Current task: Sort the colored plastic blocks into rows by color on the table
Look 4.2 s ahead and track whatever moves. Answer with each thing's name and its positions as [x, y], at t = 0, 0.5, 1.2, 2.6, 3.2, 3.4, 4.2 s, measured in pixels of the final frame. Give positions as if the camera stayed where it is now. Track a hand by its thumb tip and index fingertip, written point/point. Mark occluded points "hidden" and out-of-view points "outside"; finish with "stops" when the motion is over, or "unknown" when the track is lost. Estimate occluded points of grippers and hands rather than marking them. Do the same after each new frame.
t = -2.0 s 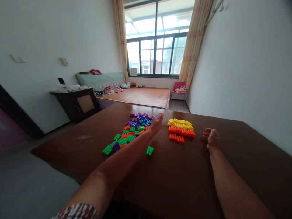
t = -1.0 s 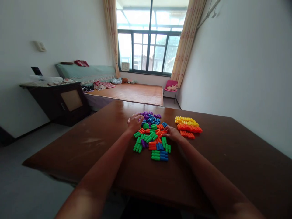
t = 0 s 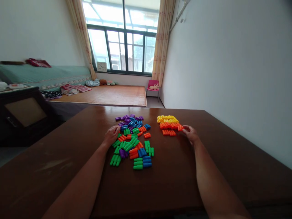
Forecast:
orange plastic block: [142, 130] [142, 130] [142, 130] [175, 120] hidden hidden hidden
orange plastic block: [147, 136] [147, 136] [147, 136] [147, 136] [147, 136] [147, 136] [153, 131]
right hand: [181, 128]/[182, 126] [179, 132]/[178, 130] [144, 130]/[141, 127] [175, 121]/[177, 121] [168, 129]/[170, 130] [168, 129]/[170, 131] [155, 132]/[156, 129]

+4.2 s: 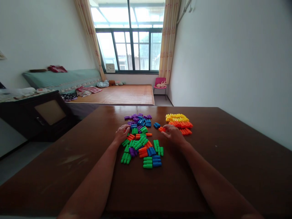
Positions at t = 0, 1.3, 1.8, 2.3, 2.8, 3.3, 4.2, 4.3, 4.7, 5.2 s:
orange plastic block: [131, 137] [131, 138] [155, 133] [192, 126] hidden hidden hidden hidden hidden hidden
orange plastic block: [138, 136] [138, 136] [138, 136] [138, 136] [138, 137] [139, 132] [150, 135] [158, 129] [197, 130] [193, 132]
left hand: [129, 128]/[131, 126] [133, 137]/[134, 134] [146, 134]/[147, 132] [137, 129]/[138, 127] [138, 135]/[140, 132] [139, 136]/[143, 129] [151, 141]/[150, 134] [150, 139]/[150, 132] [143, 132]/[145, 129] [140, 133]/[142, 132]
right hand: [164, 131]/[165, 128] [163, 132]/[163, 133] [158, 132]/[158, 131] [188, 127]/[190, 129] [176, 124]/[176, 125] [164, 131]/[163, 130] [154, 135]/[155, 131] [162, 129]/[162, 127] [196, 127]/[197, 127] [195, 122]/[193, 123]

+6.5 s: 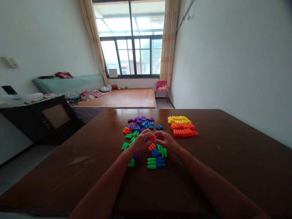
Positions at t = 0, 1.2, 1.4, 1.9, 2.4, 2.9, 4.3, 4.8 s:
orange plastic block: [126, 131] [126, 131] [126, 131] [126, 131] [126, 131] [126, 131] [126, 130] [139, 133]
orange plastic block: [152, 139] [197, 134] [197, 134] [197, 134] hidden hidden hidden hidden
orange plastic block: [152, 147] [151, 146] [151, 140] [177, 127] [191, 125] hidden hidden hidden
left hand: [154, 141]/[156, 138] [148, 150]/[156, 144] [149, 144]/[155, 135] [150, 141]/[155, 134] [149, 139]/[153, 137] [142, 134]/[146, 132] [127, 132]/[127, 127] [143, 134]/[145, 130]
right hand: [155, 141]/[154, 135] [200, 125]/[197, 121] [177, 125]/[175, 123] [174, 126]/[176, 125] [187, 124]/[190, 125] [182, 127]/[184, 129] [153, 130]/[152, 129] [149, 133]/[147, 130]

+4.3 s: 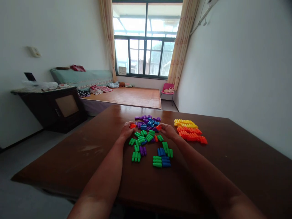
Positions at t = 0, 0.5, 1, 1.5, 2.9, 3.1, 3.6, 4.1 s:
orange plastic block: [133, 126] [147, 130] [144, 128] [151, 130] [192, 130] [200, 133] [202, 139] [200, 136]
orange plastic block: [158, 128] [155, 130] [194, 127] [192, 131] hidden hidden hidden hidden
left hand: [133, 128]/[134, 124] [150, 132]/[153, 128] [147, 129]/[147, 127] [152, 131]/[152, 128] [159, 134]/[159, 130] [158, 133]/[159, 131] stops
right hand: [159, 130]/[158, 129] [156, 132]/[154, 129] [193, 126]/[195, 126] [192, 130]/[194, 134] [189, 129]/[192, 129] [197, 131]/[200, 132] [203, 136]/[206, 137] [201, 136]/[203, 135]

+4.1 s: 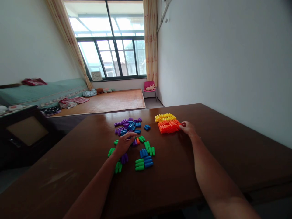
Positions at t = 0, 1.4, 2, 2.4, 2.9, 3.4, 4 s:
purple plastic block: hidden [134, 143] [134, 143] [134, 143] [134, 143] [134, 143] [148, 145]
left hand: [135, 137]/[137, 136] [118, 137]/[121, 133] [120, 139]/[122, 136] [120, 135]/[123, 128] [115, 134]/[117, 130] [115, 138]/[115, 133] [146, 150]/[147, 135]
right hand: [180, 126]/[181, 125] [149, 142]/[147, 139] [150, 142]/[148, 140] [151, 141]/[148, 140] [151, 140]/[149, 139] [153, 139]/[152, 137] [153, 143]/[151, 141]

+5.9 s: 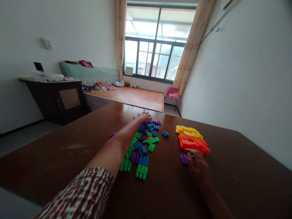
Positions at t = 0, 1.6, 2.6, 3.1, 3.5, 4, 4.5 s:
blue plastic block: [165, 134] [165, 134] [165, 134] [178, 139] [221, 152] [221, 149] [222, 150]
left hand: [152, 119]/[152, 118] [159, 136]/[161, 132] [137, 177]/[142, 172] [137, 173]/[143, 171] [138, 170]/[144, 168] [141, 167]/[144, 163] [126, 130]/[126, 129]
right hand: [189, 156]/[186, 151] [190, 157]/[186, 152] [152, 173]/[142, 160] [184, 150]/[181, 140] [226, 157]/[223, 150] [225, 155]/[220, 148] [231, 154]/[229, 146]

